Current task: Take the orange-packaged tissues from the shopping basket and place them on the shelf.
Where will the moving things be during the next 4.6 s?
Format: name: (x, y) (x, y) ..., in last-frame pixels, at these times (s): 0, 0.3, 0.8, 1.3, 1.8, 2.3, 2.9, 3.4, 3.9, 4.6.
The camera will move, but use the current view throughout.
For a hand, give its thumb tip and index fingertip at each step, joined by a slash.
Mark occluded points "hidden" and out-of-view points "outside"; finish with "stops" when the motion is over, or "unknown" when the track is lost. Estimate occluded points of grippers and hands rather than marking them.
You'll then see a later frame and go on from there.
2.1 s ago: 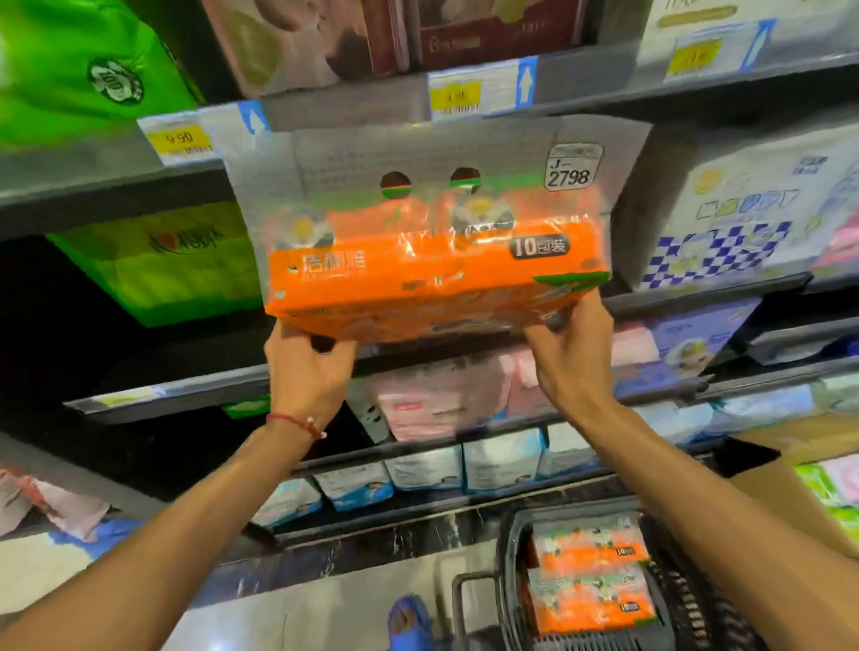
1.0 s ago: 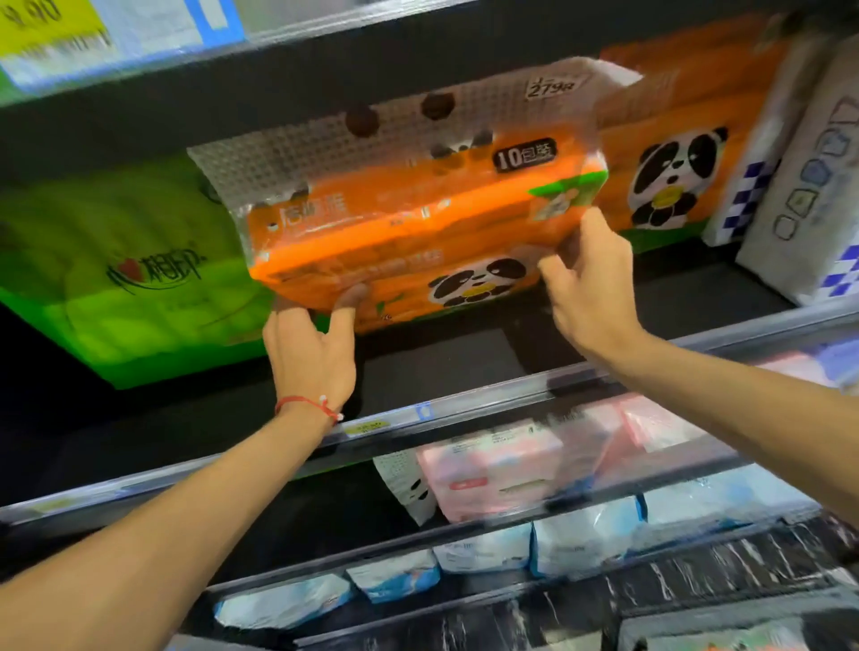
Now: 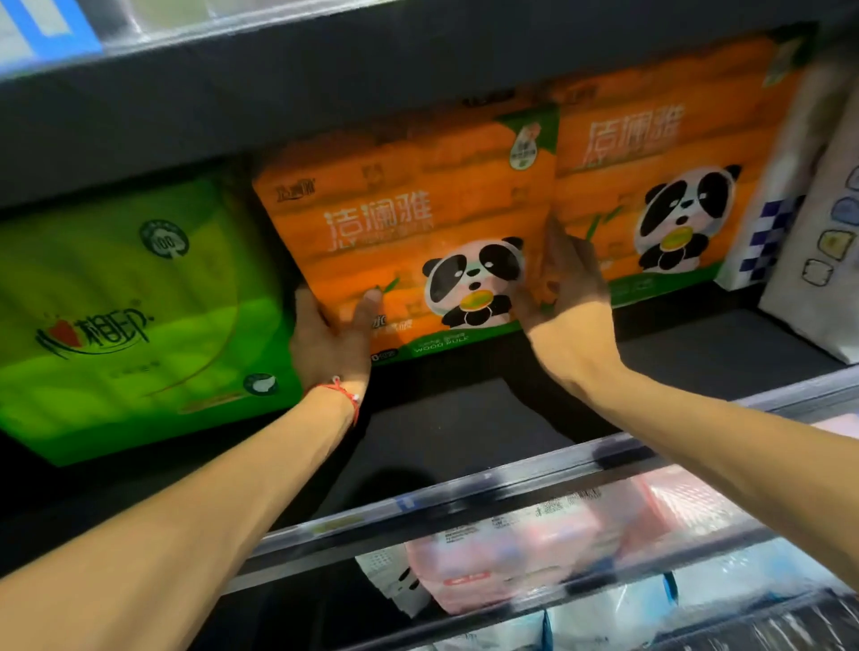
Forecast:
orange panda tissue pack: (413, 239) (410, 232) (416, 241) (435, 282) (435, 282) (435, 282) (435, 282) hidden hidden hidden
left hand: (378, 287)/(338, 286) (374, 274)/(337, 284) (394, 385)/(363, 393) (452, 560)/(399, 448) unknown
right hand: (511, 278)/(544, 218) (505, 293)/(539, 222) (509, 346)/(505, 268) (562, 552)/(581, 442) unknown

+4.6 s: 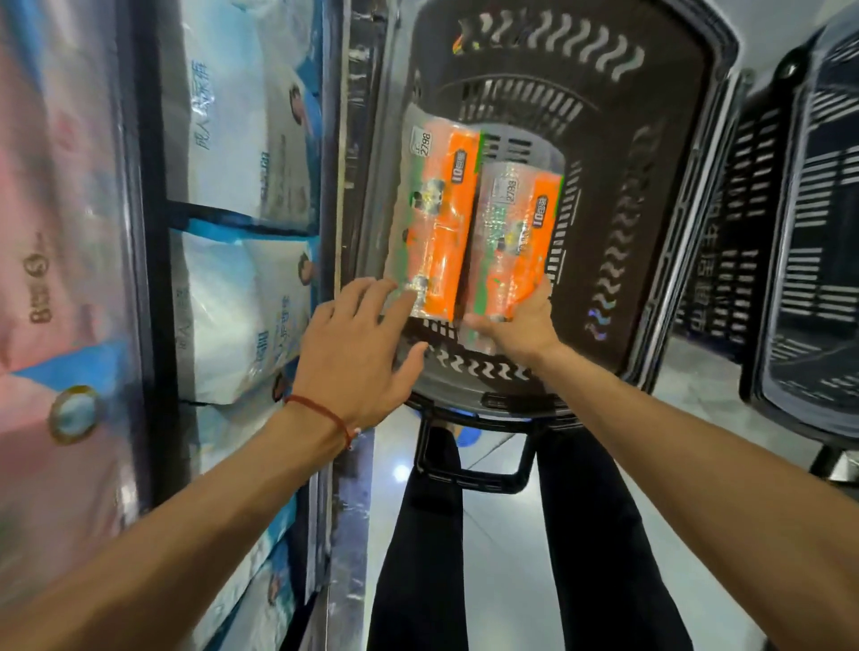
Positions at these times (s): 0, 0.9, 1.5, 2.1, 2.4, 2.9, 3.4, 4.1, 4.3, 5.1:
orange panda tissue pack: (514, 248) (554, 232) (568, 232) (589, 219) (593, 231) (591, 196) (714, 538) hidden hidden hidden
left hand: (419, 345)/(403, 297) (483, 273)/(485, 233) (533, 220)/(563, 148) (566, 404)/(552, 253) (624, 373)/(537, 260) (587, 319)/(494, 283) outside/(470, 497) unknown
right hand: (457, 318)/(533, 278) (522, 305)/(597, 256) (531, 315)/(621, 242) (580, 266)/(638, 245) (578, 256)/(649, 257) (723, 123)/(617, 194) (796, 318)/(752, 229) unknown

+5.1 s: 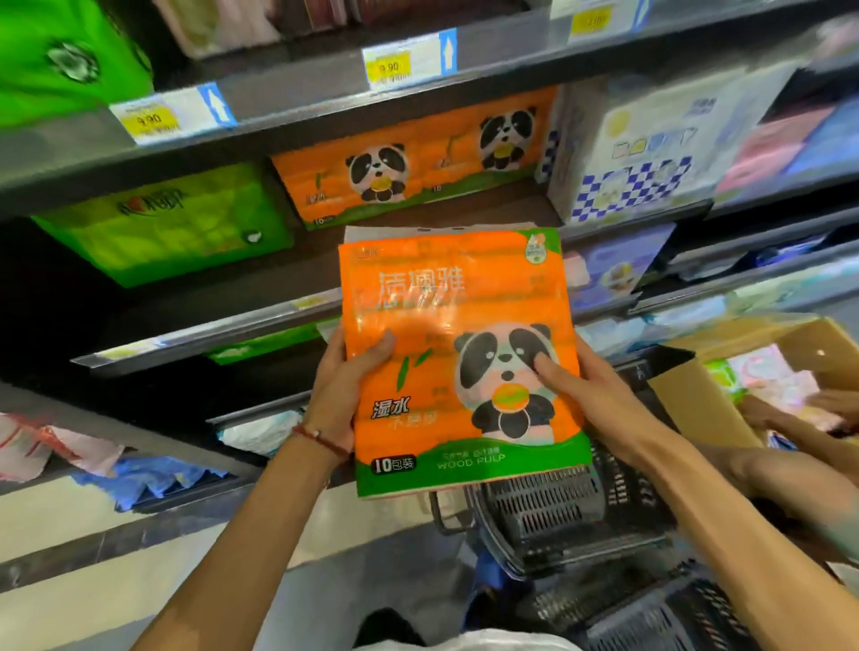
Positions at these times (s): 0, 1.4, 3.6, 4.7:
orange panda tissue pack: (463, 356) (460, 176) (495, 142) (499, 178)
left hand: (396, 340)/(382, 319) (389, 234)/(361, 227) (455, 188)/(451, 179) (429, 359)/(401, 329)
right hand: (538, 357)/(531, 327) (509, 216)/(528, 204) (522, 206)/(544, 164) (470, 362)/(498, 331)

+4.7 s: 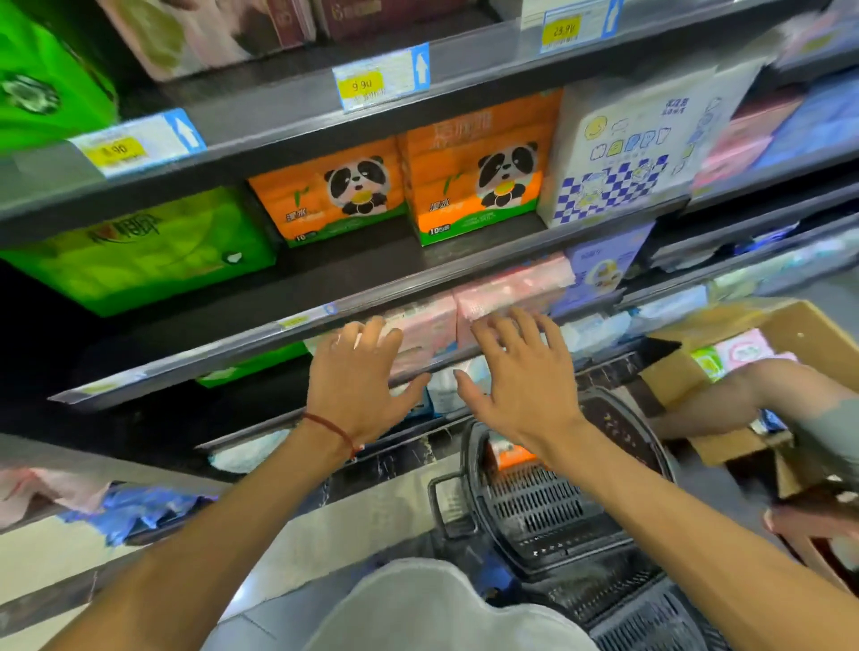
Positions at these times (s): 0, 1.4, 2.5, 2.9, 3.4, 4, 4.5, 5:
orange panda tissue pack: (510, 451) (510, 451) (510, 451) (528, 449) (526, 461) (557, 437) (525, 424) (503, 428)
left hand: (423, 372)/(392, 343) (529, 439)/(532, 408) (513, 453)/(509, 431) (507, 460)/(501, 440) (508, 464)/(505, 444) (527, 428)/(514, 396) (515, 368)/(510, 370) (463, 360)/(460, 364)
right hand: (464, 372)/(489, 338) (578, 479)/(601, 472) (555, 457)/(580, 431) (557, 464)/(565, 418) (547, 479)/(562, 451) (583, 451)/(606, 428) (570, 431)/(591, 407) (569, 432)/(569, 411)

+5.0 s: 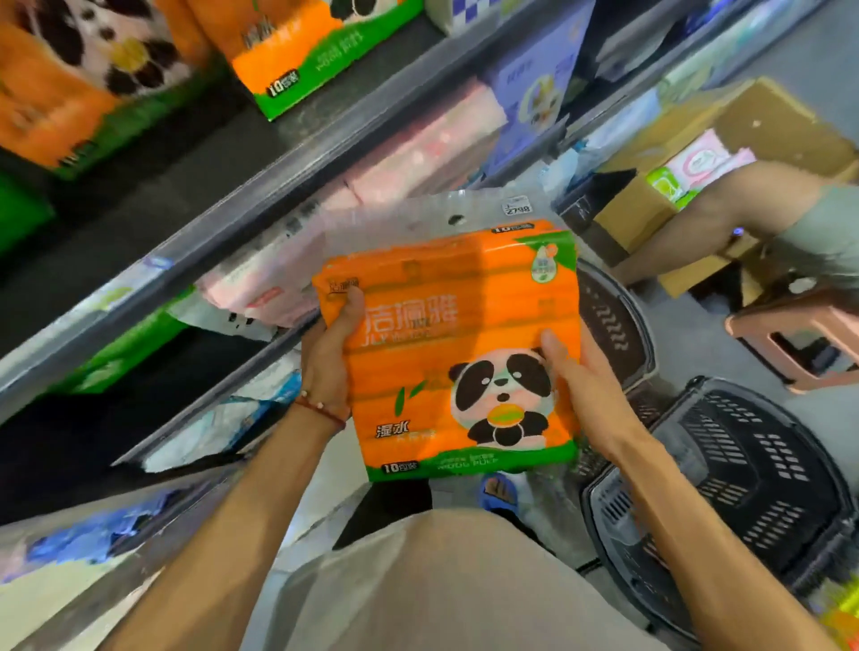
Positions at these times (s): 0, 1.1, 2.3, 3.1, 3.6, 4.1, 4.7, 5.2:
orange panda tissue pack: (456, 352) (153, 425) (128, 119) (123, 77) (134, 79) (128, 90) (143, 99) (143, 99)
left hand: (369, 287)/(376, 287) outside (10, 238)/outside outside (9, 136)/(8, 152) outside/(16, 147) (66, 219)/outside (106, 312)/(58, 275)
right hand: (540, 338)/(534, 308) (244, 426)/(229, 378) (210, 89)/(174, 77) (161, 59)/(171, 5) (213, 117)/(196, 44) (235, 144)/(214, 74) (208, 169)/(229, 126) (192, 264)/(228, 208)

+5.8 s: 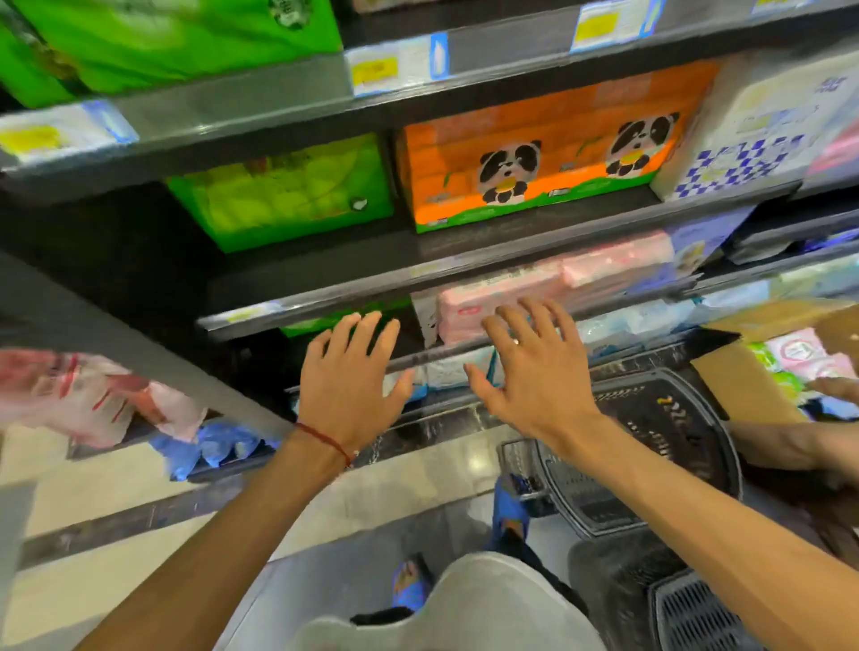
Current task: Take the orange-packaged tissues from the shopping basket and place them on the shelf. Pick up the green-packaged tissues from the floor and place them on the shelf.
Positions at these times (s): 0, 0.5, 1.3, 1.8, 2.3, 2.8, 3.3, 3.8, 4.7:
left hand: (406, 372)/(386, 325) (192, 613)/(140, 584) outside outside outside outside outside outside outside
right hand: (474, 363)/(497, 330) (276, 561)/(277, 497) outside outside outside outside outside outside outside

